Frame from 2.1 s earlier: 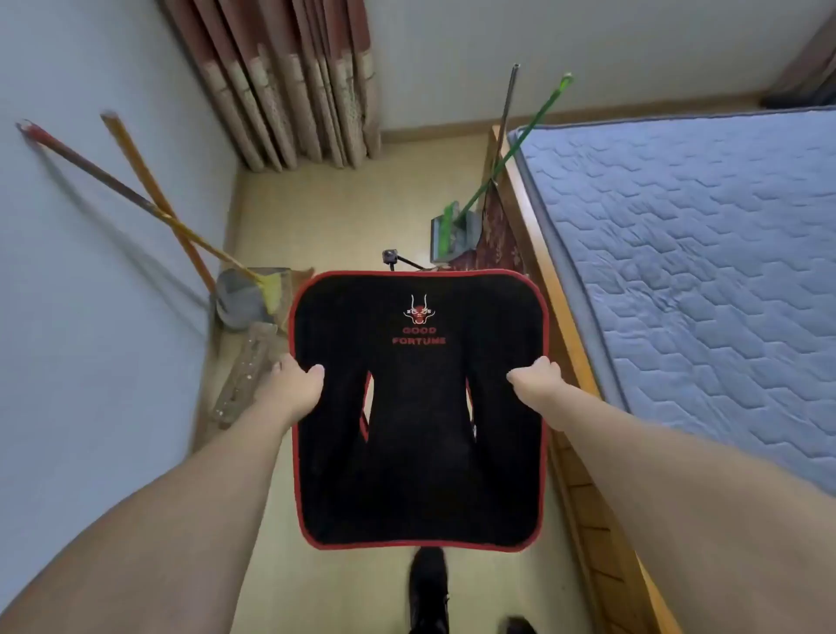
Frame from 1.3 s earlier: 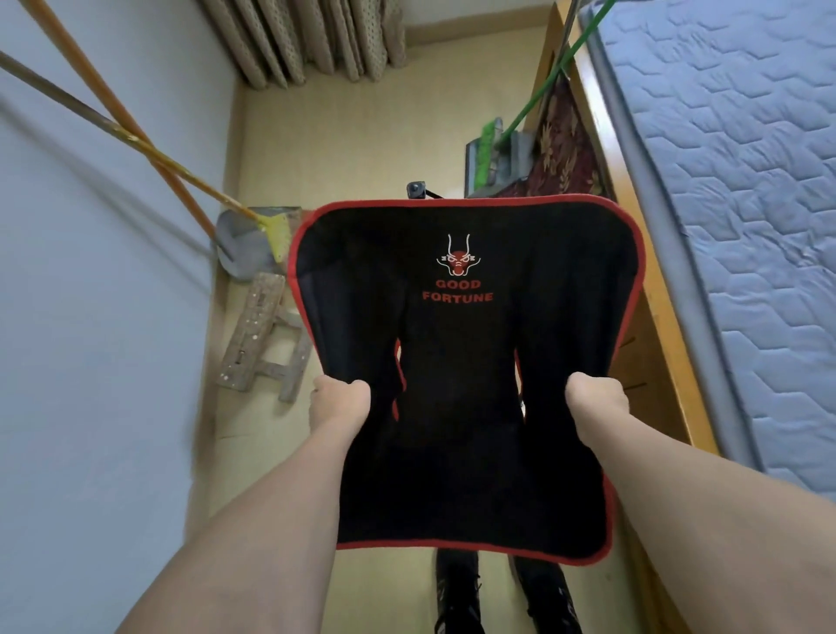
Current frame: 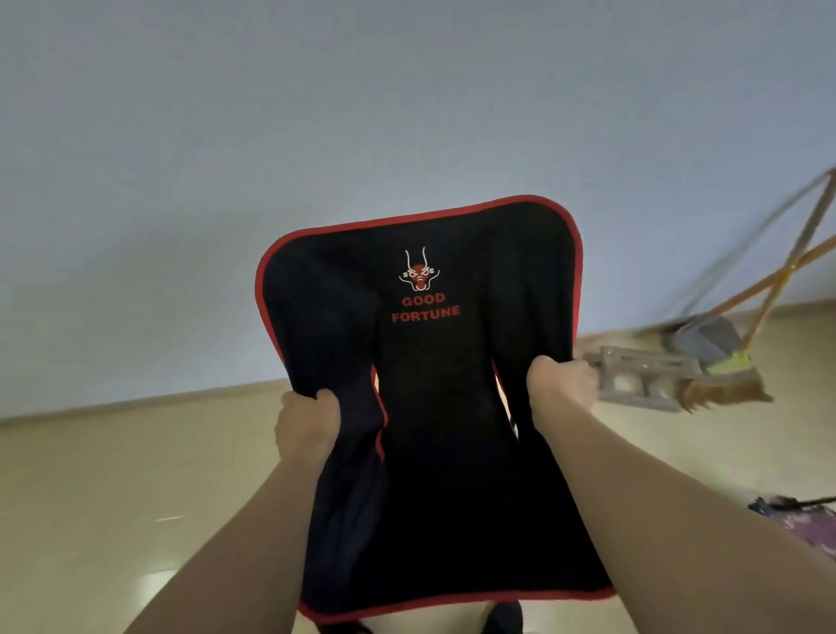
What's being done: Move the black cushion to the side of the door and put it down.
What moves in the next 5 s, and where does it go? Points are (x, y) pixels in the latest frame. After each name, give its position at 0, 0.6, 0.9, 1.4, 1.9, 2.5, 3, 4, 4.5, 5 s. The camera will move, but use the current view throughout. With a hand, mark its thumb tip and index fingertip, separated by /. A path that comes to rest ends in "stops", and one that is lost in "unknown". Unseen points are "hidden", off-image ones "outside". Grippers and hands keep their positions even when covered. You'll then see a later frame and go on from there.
black camping chair cushion with red trim: (438, 412) (33, 446) outside outside outside outside outside outside outside outside
left hand: (318, 396)/(299, 403) outside outside outside outside outside outside outside outside outside
right hand: (545, 375)/(555, 375) (85, 334)/(115, 325) outside outside outside outside outside outside outside outside

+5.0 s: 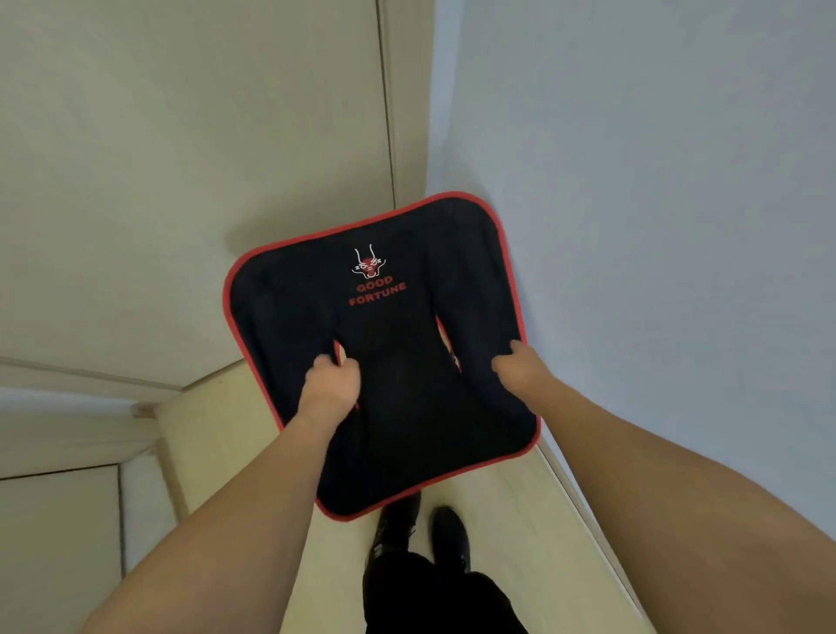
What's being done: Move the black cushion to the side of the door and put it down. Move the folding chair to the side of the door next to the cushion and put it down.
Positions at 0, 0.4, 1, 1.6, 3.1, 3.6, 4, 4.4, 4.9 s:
left hand: (347, 359)/(329, 363) (485, 431)/(466, 382) outside unknown
right hand: (497, 360)/(503, 351) (606, 508)/(606, 487) outside unknown

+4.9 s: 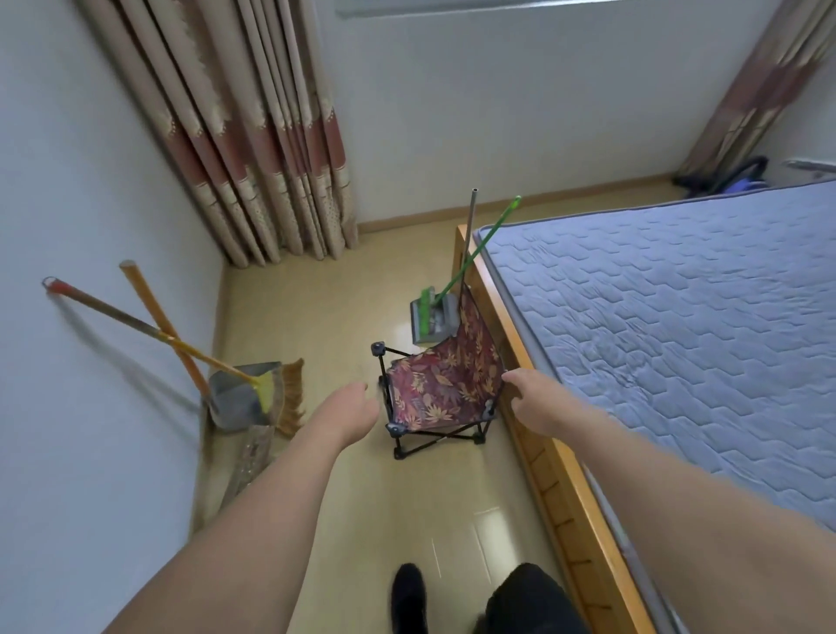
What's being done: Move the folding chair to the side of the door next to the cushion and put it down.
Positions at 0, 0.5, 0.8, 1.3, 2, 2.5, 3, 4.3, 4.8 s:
floral folding chair: (444, 386) (444, 386) (444, 386) (425, 389) (384, 541) outside hidden hidden hidden
left hand: (372, 396)/(364, 386) (461, 327)/(453, 335) (492, 323)/(482, 337) (460, 350)/(461, 358) (389, 622)/(387, 629) outside unknown
right hand: (520, 396)/(506, 378) (531, 299)/(510, 298) (505, 301)/(478, 293) (476, 314)/(472, 317) (399, 504)/(390, 526) outside unknown

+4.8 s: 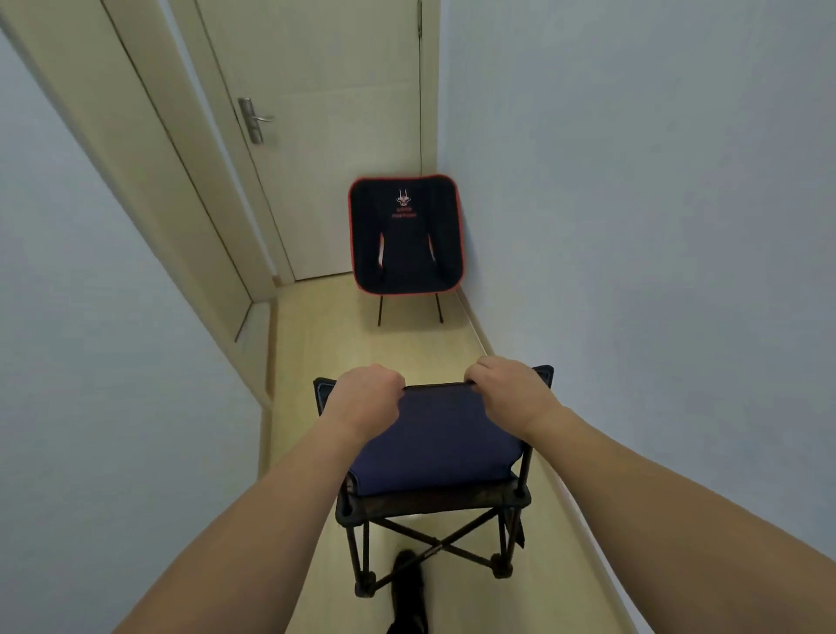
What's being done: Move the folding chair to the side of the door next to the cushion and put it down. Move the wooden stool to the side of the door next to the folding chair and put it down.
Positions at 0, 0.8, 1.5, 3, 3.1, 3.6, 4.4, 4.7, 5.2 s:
floral folding chair: (434, 471) (434, 271) (428, 277) (466, 269) (466, 269) hidden hidden hidden hidden
left hand: (386, 388)/(384, 401) (412, 252)/(410, 259) (422, 285)/(418, 291) (568, 318)/(577, 320) (603, 370)/(613, 373) outside unknown
right hand: (485, 384)/(469, 384) (461, 254)/(455, 256) (458, 283)/(455, 289) (587, 349)/(616, 354) (619, 413)/(655, 423) outside unknown

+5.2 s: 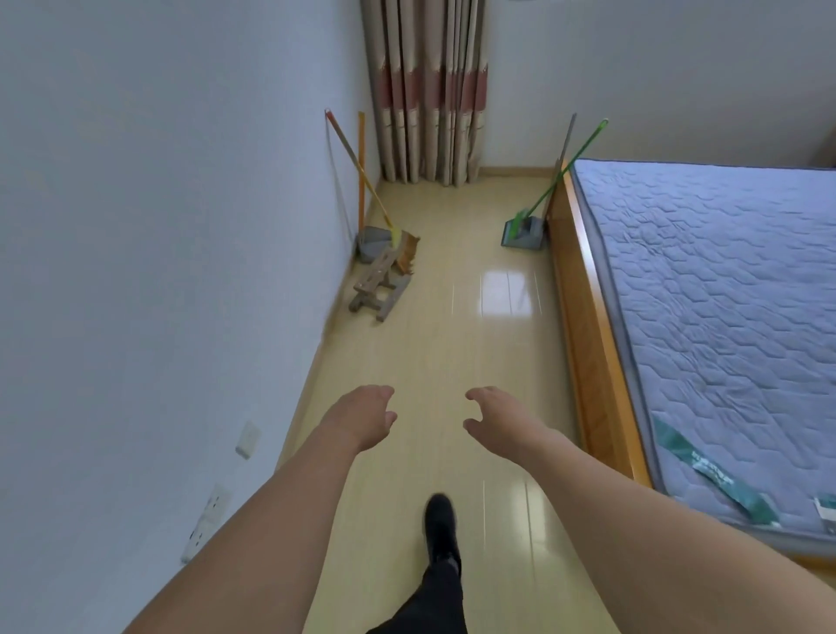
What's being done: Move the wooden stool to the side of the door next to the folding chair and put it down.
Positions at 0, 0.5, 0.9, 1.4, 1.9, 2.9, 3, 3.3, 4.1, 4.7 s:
small wooden stool: (380, 285) (380, 285) (380, 285) (380, 285) (380, 285) (382, 219) (384, 208) (390, 220) (411, 403) outside
left hand: (393, 410)/(391, 384) (431, 234)/(427, 229) (431, 167)/(426, 169) (377, 161)/(374, 167) (369, 246)/(353, 244) (388, 193)/(360, 191) (392, 180)/(362, 177) (402, 184)/(371, 187) (459, 347)/(426, 384) outside
right hand: (468, 418)/(469, 389) (481, 234)/(482, 227) (469, 165)/(467, 162) (411, 147)/(404, 148) (380, 229)/(366, 224) (391, 179)/(366, 178) (392, 165)/(365, 164) (402, 173)/(368, 174) (412, 326)/(377, 358) outside

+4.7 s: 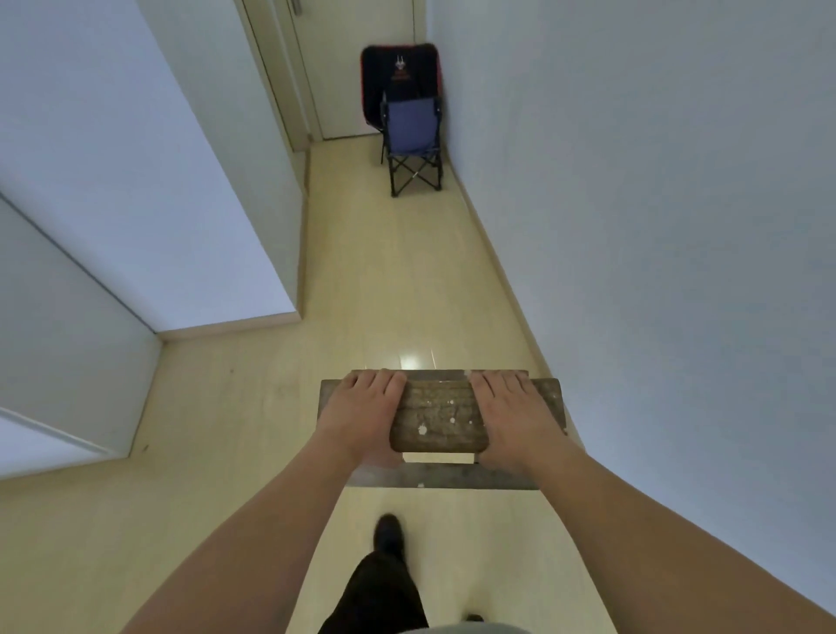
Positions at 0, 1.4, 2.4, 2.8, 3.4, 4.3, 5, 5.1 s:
small wooden stool: (439, 421) (372, 157) (332, 89) (326, 90) (336, 140) (358, 186) stops
left hand: (407, 451)/(408, 374) (346, 109)/(345, 90) (313, 33)/(311, 19) (306, 31)/(305, 22) (319, 84)/(318, 77) (332, 80)/(333, 79) (340, 15)/(348, 12) (346, 11)/(354, 8)
right hand: (475, 449)/(469, 370) (374, 107)/(369, 85) (337, 34)/(331, 20) (327, 32)/(323, 22) (332, 83)/(333, 76) (340, 85)/(341, 81) (348, 20)/(359, 17) (351, 19)/(364, 16)

